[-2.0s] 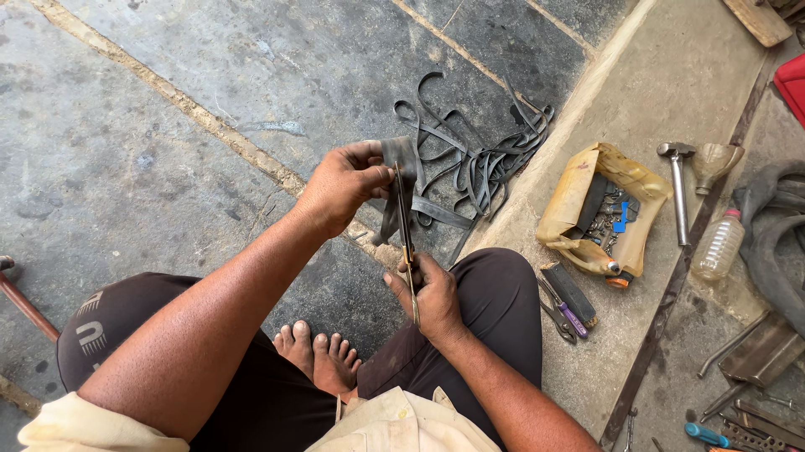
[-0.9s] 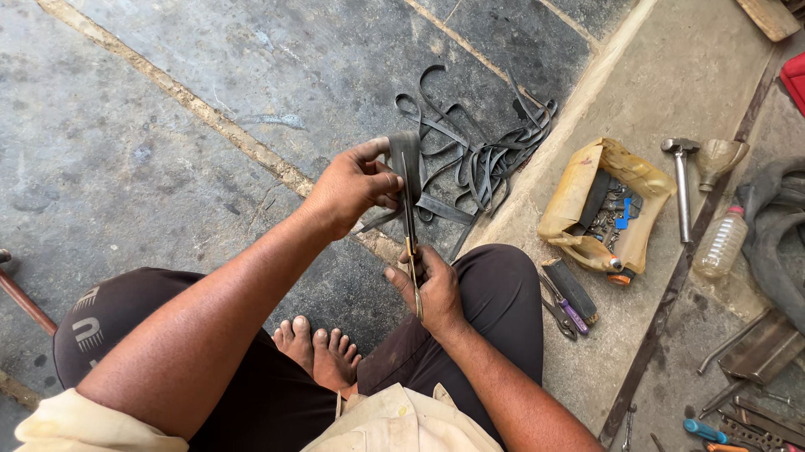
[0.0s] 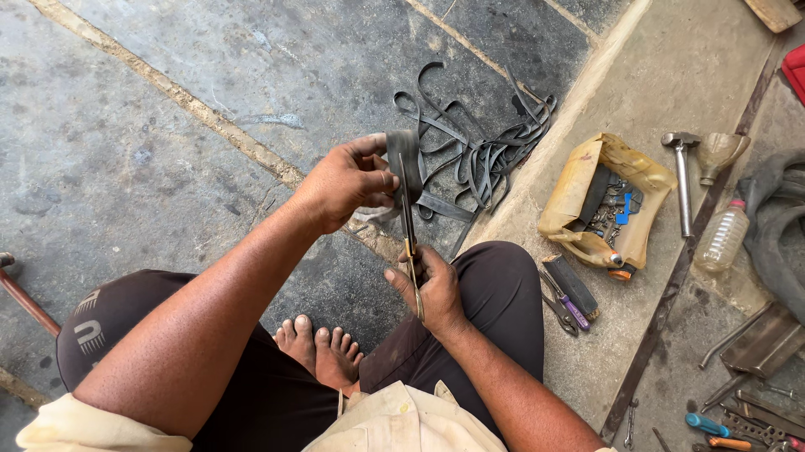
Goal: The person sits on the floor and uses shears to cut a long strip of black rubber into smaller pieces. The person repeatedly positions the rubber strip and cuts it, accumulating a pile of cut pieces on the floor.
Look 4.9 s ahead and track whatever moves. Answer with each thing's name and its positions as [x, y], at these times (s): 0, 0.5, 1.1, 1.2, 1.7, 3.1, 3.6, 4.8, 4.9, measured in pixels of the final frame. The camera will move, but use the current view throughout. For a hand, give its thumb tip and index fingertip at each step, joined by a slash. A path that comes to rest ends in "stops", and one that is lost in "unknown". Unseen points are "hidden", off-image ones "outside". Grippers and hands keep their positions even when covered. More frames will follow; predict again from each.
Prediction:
left hand: [394, 179]/[395, 142] [391, 176]/[394, 138] [392, 180]/[397, 149] [390, 175]/[395, 148] [397, 186]/[401, 155] [395, 179]/[401, 148] [401, 186]/[406, 148] [395, 185]/[402, 154] [395, 185]/[400, 158]

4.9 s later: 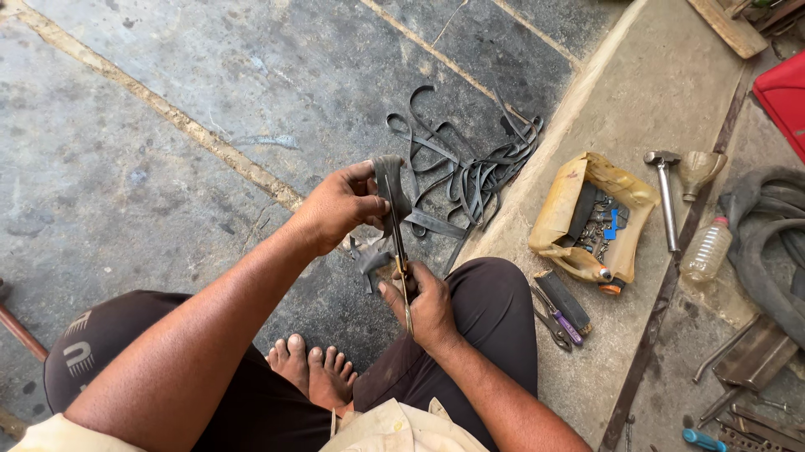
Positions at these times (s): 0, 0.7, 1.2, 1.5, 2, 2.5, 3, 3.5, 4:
left hand: [386, 207]/[390, 181] [383, 202]/[388, 175] [390, 206]/[395, 183] [380, 188]/[389, 168] [384, 197]/[391, 167] [388, 203]/[394, 172] [387, 200]/[388, 169] [382, 188]/[389, 157] [380, 187]/[388, 162]

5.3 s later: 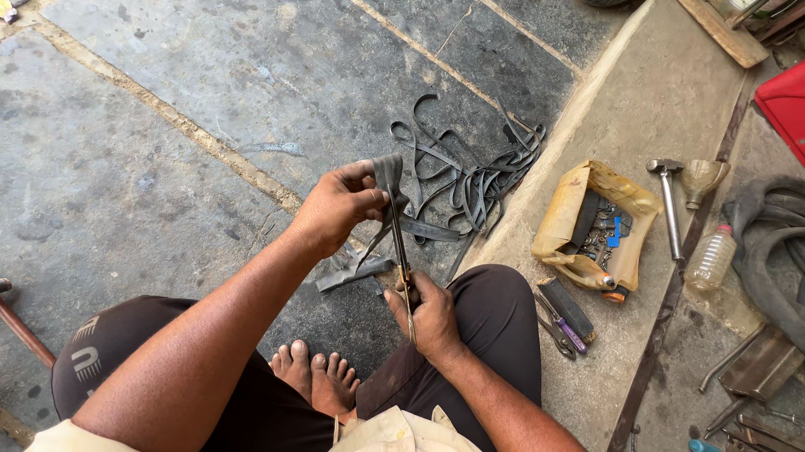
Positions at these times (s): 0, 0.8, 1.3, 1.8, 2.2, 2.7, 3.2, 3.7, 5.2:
long black rubber strip: [389, 177] [395, 188] [390, 185] [393, 185] [400, 193] [388, 180] stops
left hand: [385, 196]/[390, 167] [388, 207]/[395, 184] [385, 195]/[393, 176] [388, 206]/[393, 175] [393, 209]/[400, 187] [385, 195]/[391, 172] [386, 203]/[388, 170] [394, 211]/[396, 180] [385, 196]/[392, 174]

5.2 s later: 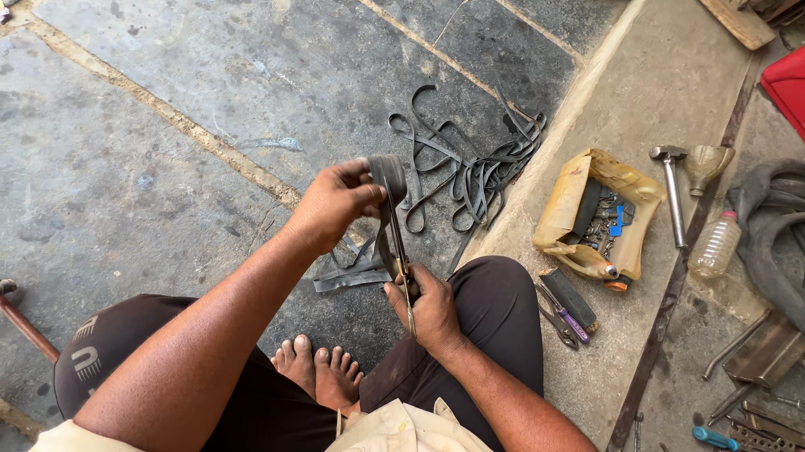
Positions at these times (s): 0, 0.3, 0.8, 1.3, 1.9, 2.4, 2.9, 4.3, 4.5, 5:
left hand: [381, 191]/[388, 167] [389, 208]/[392, 180] [383, 192]/[389, 169] [381, 192]/[384, 163] [382, 193]/[390, 170] [387, 203]/[393, 171] [391, 206]/[400, 181] [389, 205]/[392, 180] [385, 201]/[389, 175] [392, 212]/[395, 183]

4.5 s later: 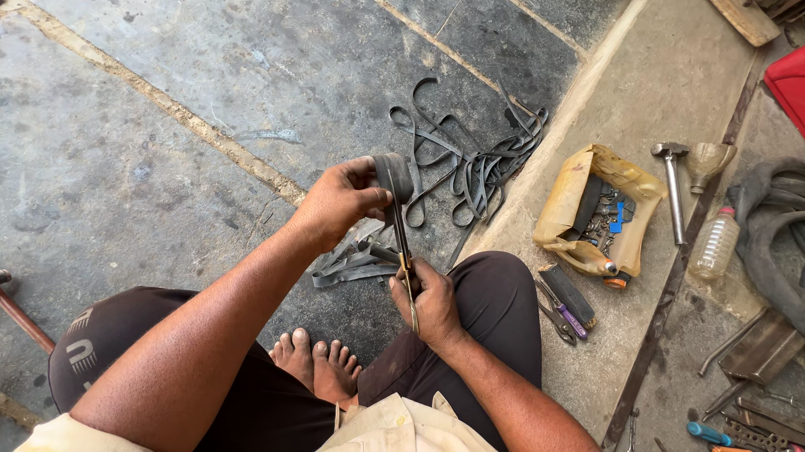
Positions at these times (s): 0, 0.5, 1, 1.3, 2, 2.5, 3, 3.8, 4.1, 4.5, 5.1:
left hand: [387, 196]/[390, 170] [394, 207]/[397, 178] [384, 192]/[387, 163] [390, 203]/[393, 167] [386, 199]/[389, 163] [387, 202]/[391, 172] [382, 191]/[389, 169] [390, 206]/[396, 180] [379, 185]/[385, 166] [388, 201]/[393, 180] [389, 202]/[387, 192]

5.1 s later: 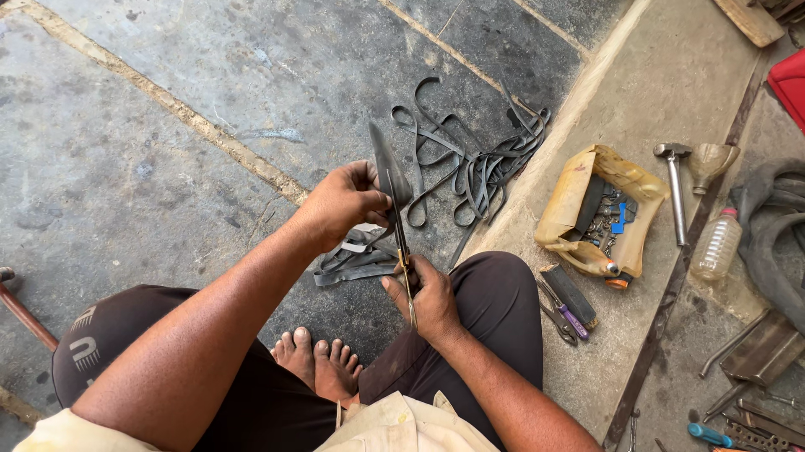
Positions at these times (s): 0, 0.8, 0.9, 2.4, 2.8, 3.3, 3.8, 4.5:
brass-handled shears: [402, 249] [400, 249] [399, 250] [399, 251] [398, 250] [400, 250] [400, 249] [578, 314]
long black rubber strip: [390, 175] [385, 175] [385, 173] [387, 182] [387, 182] [391, 196] [382, 216] [361, 228]
left hand: [389, 200]/[388, 190] [382, 187]/[383, 191] [378, 183]/[380, 186] [377, 183]/[379, 187] [378, 183]/[377, 190] [384, 193]/[384, 198] [385, 199]/[382, 210] [360, 197]/[360, 201]
right hand: [384, 281]/[399, 274] [386, 279]/[398, 276] [385, 279]/[399, 276] [380, 282]/[397, 276] [385, 280]/[398, 278] [384, 280]/[399, 275] [381, 282]/[399, 275] [550, 352]/[572, 354]

